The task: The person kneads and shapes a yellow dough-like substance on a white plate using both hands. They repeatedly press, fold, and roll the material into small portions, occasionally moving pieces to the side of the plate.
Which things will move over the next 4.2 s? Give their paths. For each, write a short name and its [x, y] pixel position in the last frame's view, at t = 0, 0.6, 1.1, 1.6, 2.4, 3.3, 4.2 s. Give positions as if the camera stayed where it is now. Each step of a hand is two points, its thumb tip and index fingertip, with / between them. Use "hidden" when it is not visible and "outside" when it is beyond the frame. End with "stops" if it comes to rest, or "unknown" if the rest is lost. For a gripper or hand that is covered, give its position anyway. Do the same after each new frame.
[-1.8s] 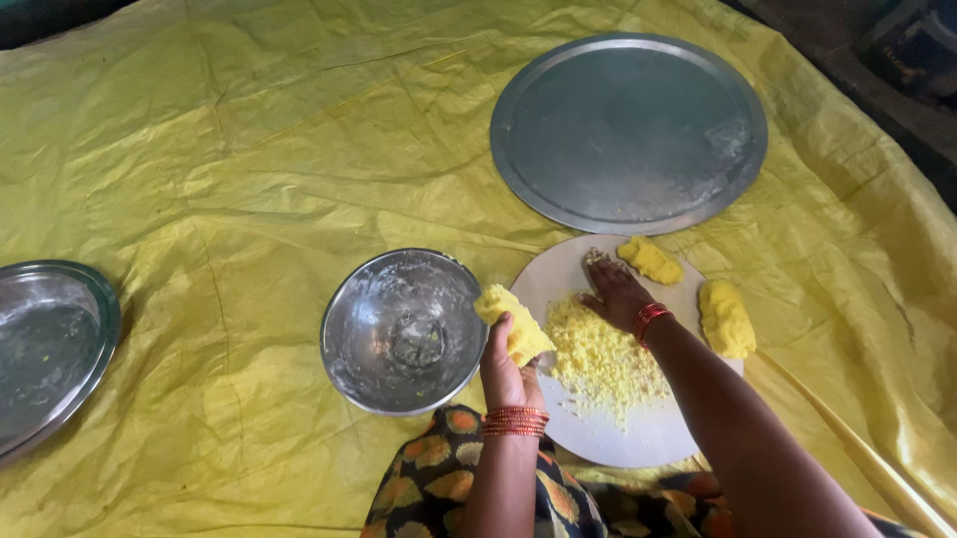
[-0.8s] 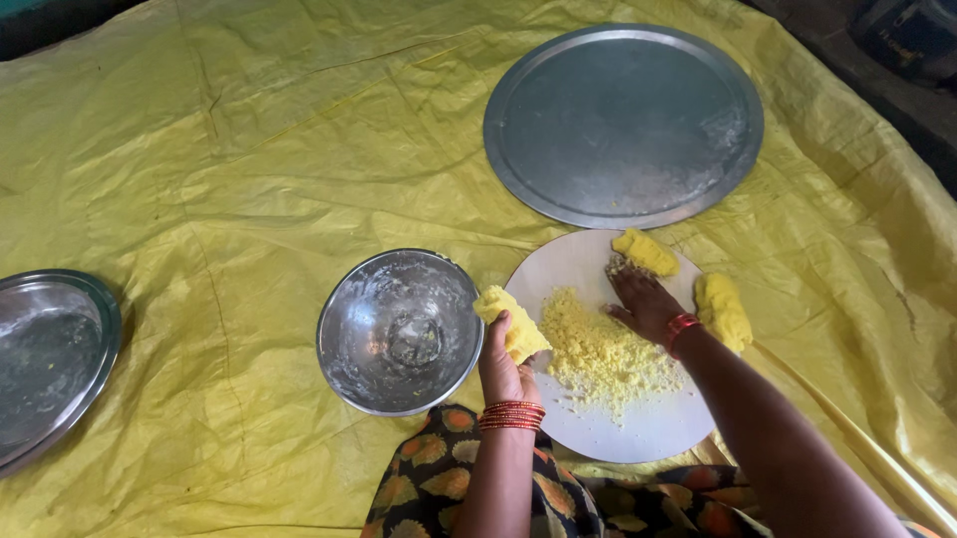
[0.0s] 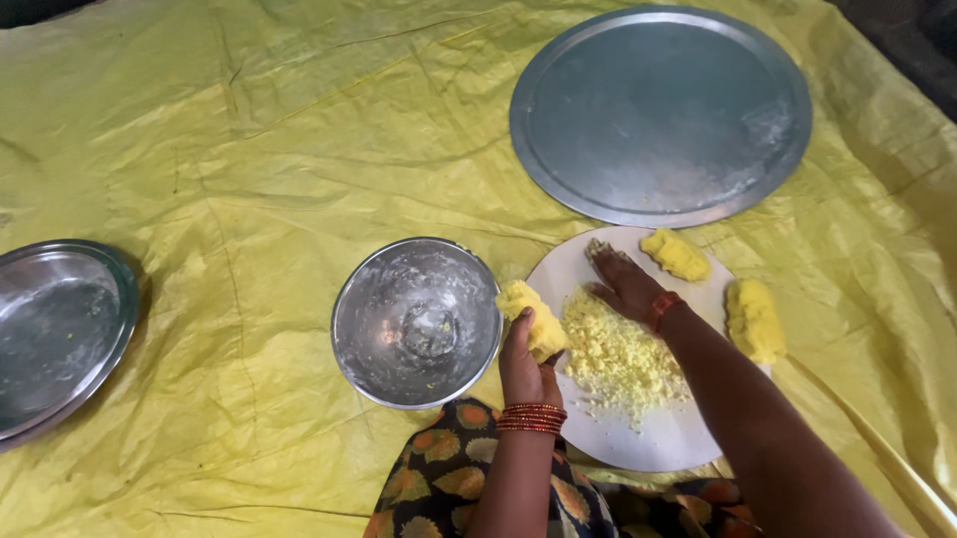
crumbled yellow dough: [618, 356] [616, 390] [632, 375] [623, 374] [649, 350] [632, 357] [623, 360]
left hand: [524, 313]/[527, 307] [514, 313]/[518, 305] [517, 306]/[521, 299] [531, 306]/[541, 308] [538, 321]/[526, 327] [533, 321]/[542, 346] [530, 321]/[540, 345]
right hand: [592, 287]/[593, 254] [597, 368]/[580, 348] [638, 353]/[632, 333] [605, 335]/[602, 323] [616, 366]/[617, 361] [670, 345]/[656, 333] [624, 343]/[618, 330]

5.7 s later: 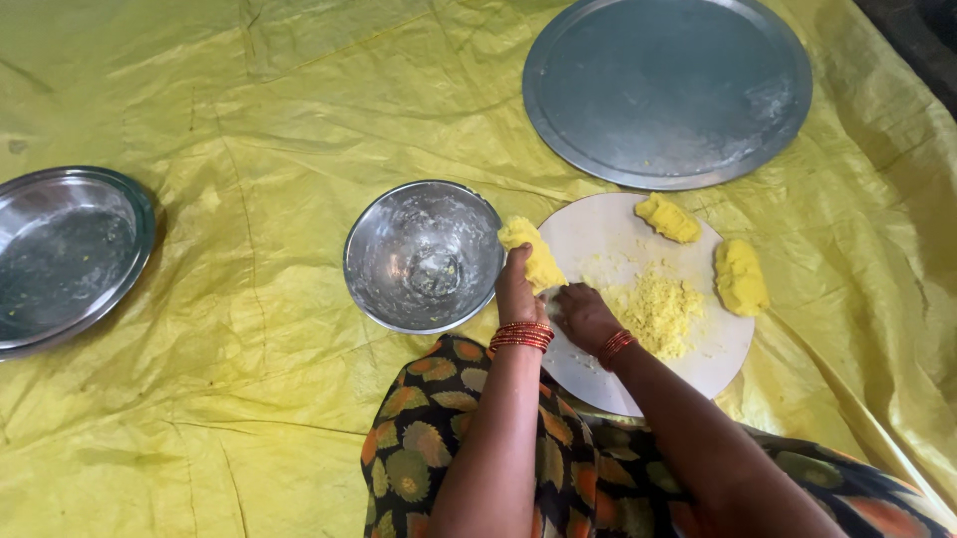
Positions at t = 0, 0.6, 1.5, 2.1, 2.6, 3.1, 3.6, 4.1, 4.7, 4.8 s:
yellow dough lump: [532, 253] [542, 252] [541, 256] [548, 289] stops
crumbled yellow dough: [653, 309] [632, 314] [655, 308] [664, 298] [664, 297] [653, 299] [655, 294] [652, 289] [638, 295] [626, 294]
left hand: [523, 244]/[529, 242] [535, 244]/[539, 244] [535, 248]/[541, 247] [549, 278]/[550, 304] [551, 278]/[551, 300] [550, 279]/[552, 302] [550, 278]/[550, 299] stops
right hand: [558, 320]/[557, 300] [655, 318]/[635, 309] [595, 352]/[601, 316] [574, 313]/[589, 275] [575, 318]/[589, 281] [600, 375]/[608, 331] [589, 344]/[599, 305] [595, 353]/[603, 308] [627, 324]/[616, 298] [620, 303]/[613, 276]

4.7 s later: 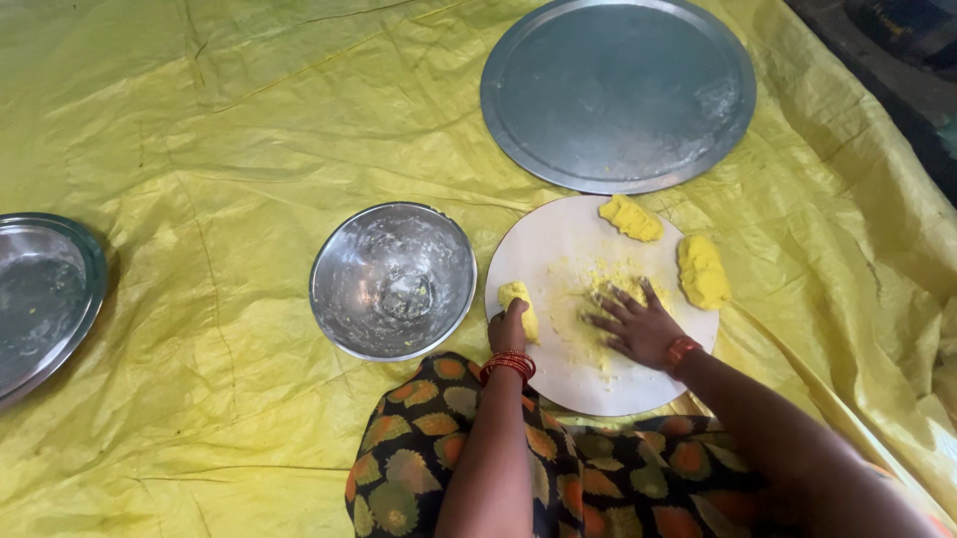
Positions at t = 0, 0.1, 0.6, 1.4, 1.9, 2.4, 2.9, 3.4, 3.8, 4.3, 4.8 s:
crumbled yellow dough: [610, 311] [599, 311] [598, 302] [597, 327] [595, 331] [585, 331] [601, 315] [598, 321] [593, 338] [614, 315] [596, 327]
right hand: [602, 341]/[589, 315] [594, 320]/[585, 292] [621, 299]/[641, 267] [583, 289]/[593, 259] [585, 369]/[581, 318] [550, 291]/[568, 292] [579, 378]/[586, 329] [589, 339]/[594, 320] [558, 288]/[556, 270] [564, 362]/[565, 335] [600, 278]/[603, 263]

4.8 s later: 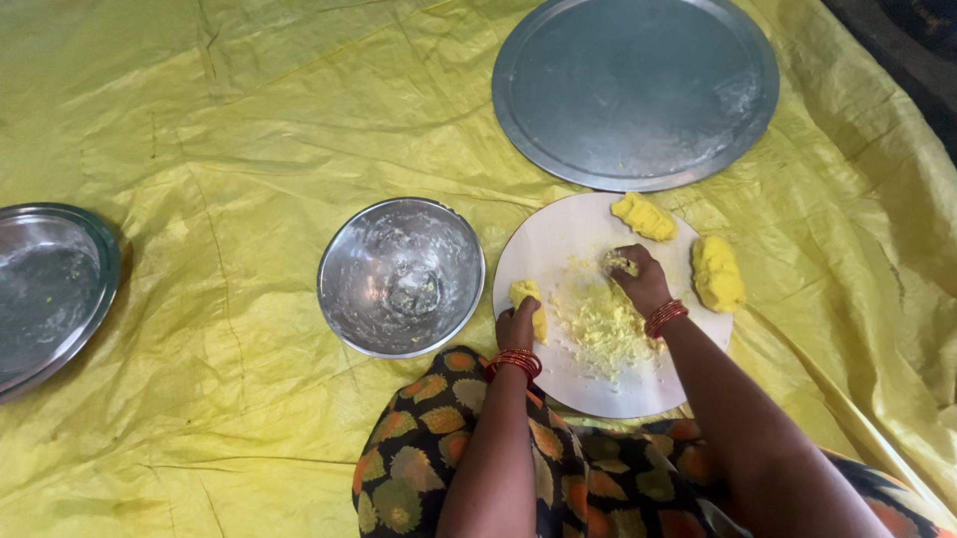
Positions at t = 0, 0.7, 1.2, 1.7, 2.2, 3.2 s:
crumbled yellow dough: [606, 321] [635, 312] [615, 312] [594, 311] [617, 308] [594, 309]
right hand: [610, 272]/[614, 256] [570, 333]/[571, 310] [613, 325]/[613, 300] [569, 299]/[586, 297] [587, 369]/[598, 320] [580, 281]/[596, 279]

